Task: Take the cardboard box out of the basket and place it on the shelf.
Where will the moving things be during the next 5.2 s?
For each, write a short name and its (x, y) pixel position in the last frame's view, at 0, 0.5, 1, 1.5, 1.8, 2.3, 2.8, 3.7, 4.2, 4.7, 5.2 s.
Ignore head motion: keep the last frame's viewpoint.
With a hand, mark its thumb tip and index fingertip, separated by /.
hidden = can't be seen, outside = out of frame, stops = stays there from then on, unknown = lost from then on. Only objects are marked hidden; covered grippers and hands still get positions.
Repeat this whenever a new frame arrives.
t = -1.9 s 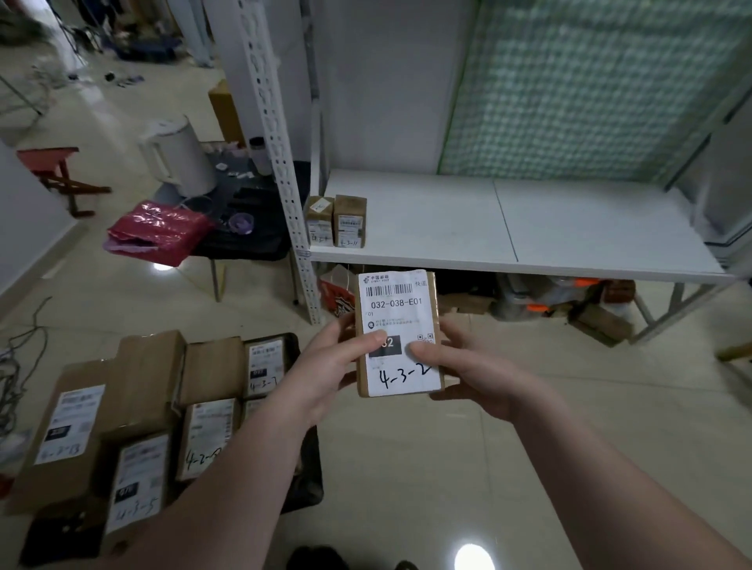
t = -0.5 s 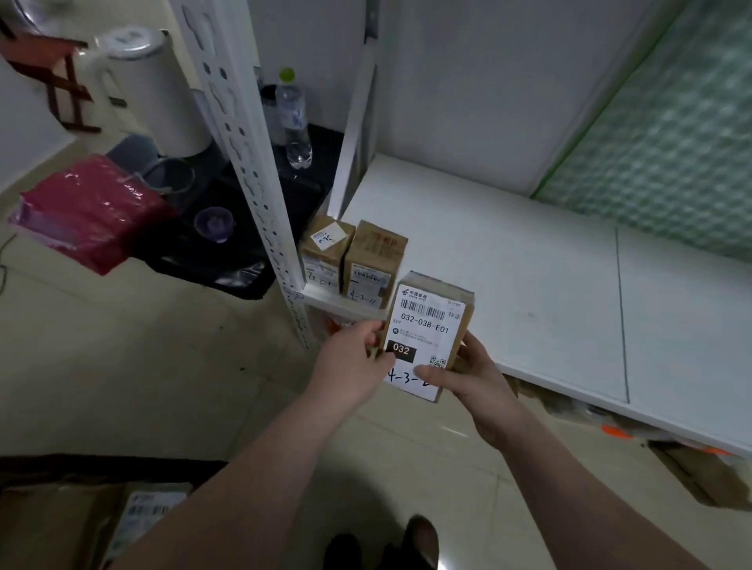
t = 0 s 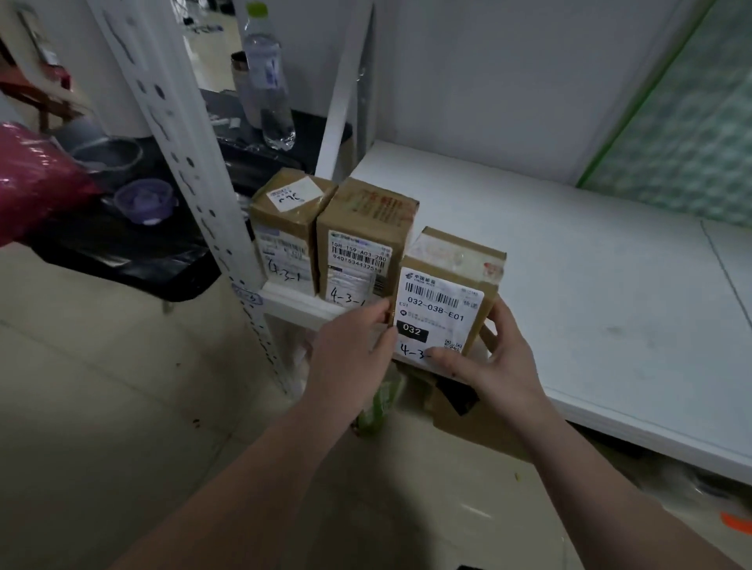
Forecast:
small cardboard box marked 4-3-2: (444, 306) (442, 301) (438, 285) (438, 277) (438, 274) (437, 272) (437, 276) (436, 282) stops
left hand: (397, 320)/(409, 301) (412, 388)/(412, 344) (422, 393)/(423, 335) (425, 389)/(424, 332) (423, 393)/(423, 333) (421, 394)/(424, 335) (418, 396)/(421, 338) (456, 350)/(451, 363) unknown
right hand: (428, 354)/(464, 289) (420, 345)/(460, 293) (452, 330)/(475, 290) (447, 320)/(467, 284) unknown

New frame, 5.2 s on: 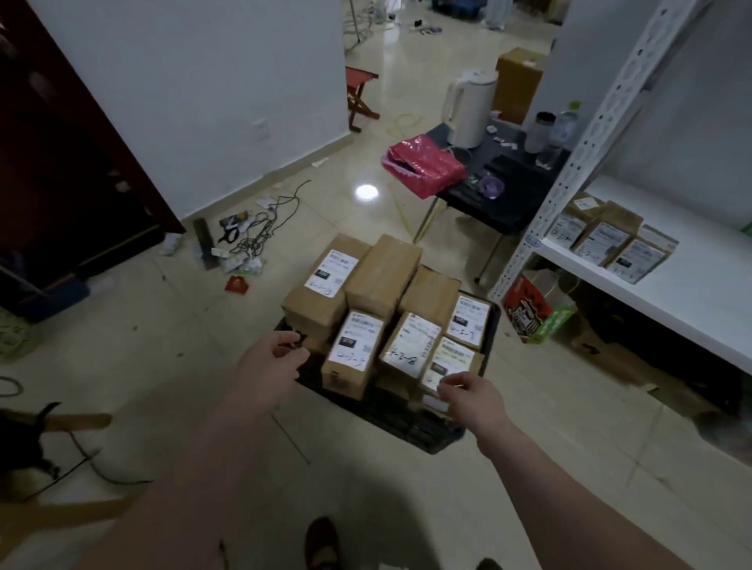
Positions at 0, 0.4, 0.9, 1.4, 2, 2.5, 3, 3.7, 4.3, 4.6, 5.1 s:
taped cardboard box marked 4-2-8: (410, 348) (410, 348) (410, 348) (412, 340) (449, 252) (655, 182) outside outside outside outside outside
left hand: (303, 345)/(301, 333) (272, 324)/(272, 314) (320, 335)/(319, 329) (323, 351)/(326, 344) (415, 261)/(415, 253) (630, 190)/(623, 189) outside outside outside outside outside
right hand: (438, 384)/(438, 384) (380, 361)/(384, 360) (392, 350)/(431, 345) (385, 345)/(439, 339) (417, 264)/(499, 261) (621, 219)/(725, 200) outside outside outside outside outside

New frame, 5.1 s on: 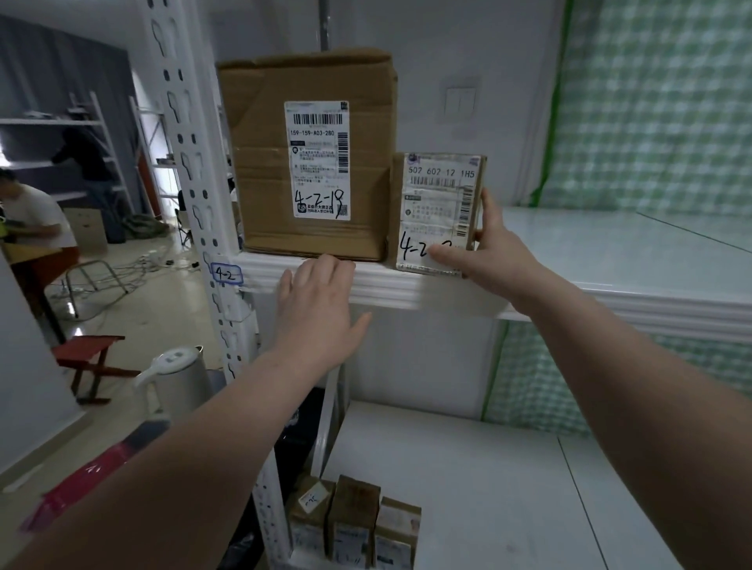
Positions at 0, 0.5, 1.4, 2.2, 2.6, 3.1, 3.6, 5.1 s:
taped cardboard box marked 4-2-8: (437, 213) (435, 209) (429, 208) (426, 275) hidden hidden hidden hidden
left hand: (368, 313)/(349, 275) (366, 316)/(348, 272) (356, 332)/(347, 257) outside unknown
right hand: (427, 248)/(474, 184) (429, 249)/(454, 207) (438, 249)/(461, 225) outside outside unknown

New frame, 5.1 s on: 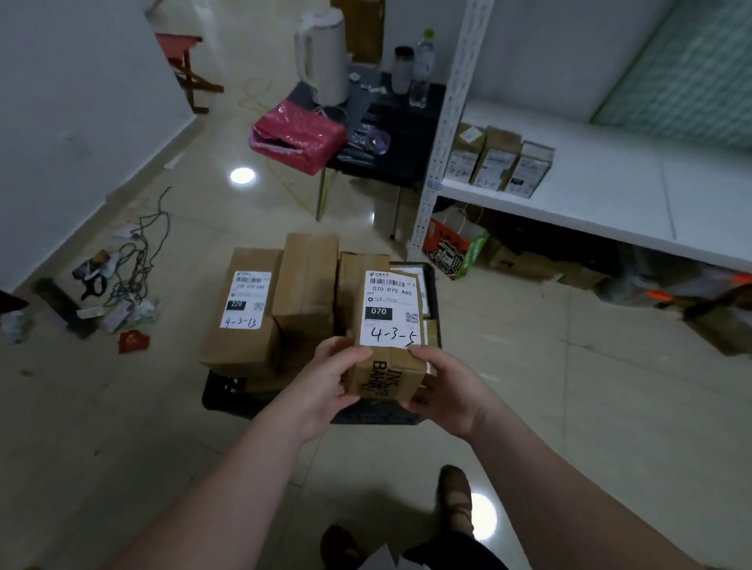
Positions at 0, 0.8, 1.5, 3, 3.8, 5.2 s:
cardboard box marked 4-3-5: (391, 329) (656, 258) (660, 200) (561, 180) stops
left hand: (374, 352)/(360, 340) (640, 294)/(609, 259) (638, 216)/(626, 198) (530, 212)/(526, 197) (523, 221)/(518, 201) (462, 290)/(465, 288)
right hand: (400, 356)/(392, 354) (648, 294)/(615, 280) (637, 231)/(636, 220) (551, 209)/(564, 184) (552, 203)/(560, 183) (496, 263)/(492, 259)

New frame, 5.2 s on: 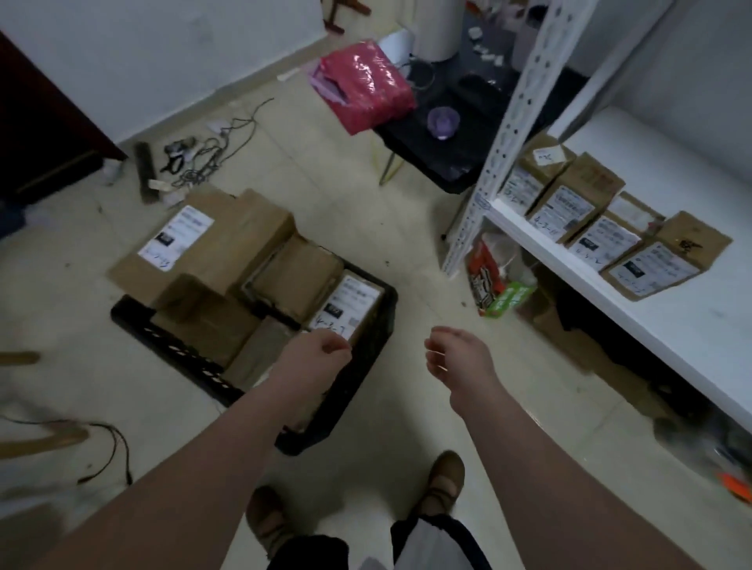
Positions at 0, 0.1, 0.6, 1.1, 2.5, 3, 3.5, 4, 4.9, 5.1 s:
long cardboard box marked 4-3-13: (173, 243) (173, 243) (173, 243) (173, 243) (30, 220) outside outside outside hidden hidden
left hand: (350, 349)/(353, 351) (295, 358)/(298, 357) (23, 367)/(28, 365) (52, 301)/(62, 287) outside outside outside unknown
right hand: (430, 340)/(428, 332) (384, 345)/(382, 337) (167, 356)/(168, 350) (153, 302)/(149, 304) (55, 244)/(94, 262) outside/(1, 192) outside unknown

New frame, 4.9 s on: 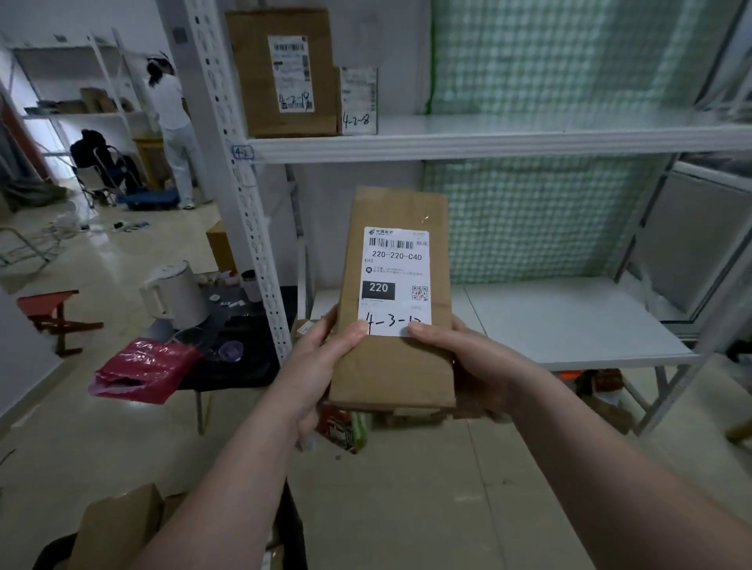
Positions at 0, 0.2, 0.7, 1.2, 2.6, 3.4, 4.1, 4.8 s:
long cardboard box marked 4-3-13: (396, 299) (398, 233) (448, 232) (458, 301) (430, 328) stops
left hand: (369, 325)/(361, 305) (372, 247)/(367, 242) (384, 251)/(382, 240) (392, 305)/(390, 301) (394, 340)/(395, 320) (394, 341)/(395, 318) (387, 346)/(384, 338) outside
right hand: (405, 333)/(405, 315) (404, 256)/(410, 246) (430, 266)/(447, 245) (452, 325)/(464, 306) (432, 355)/(433, 340) (432, 356)/(431, 341) (446, 362)/(445, 358) (316, 532)/(315, 535)

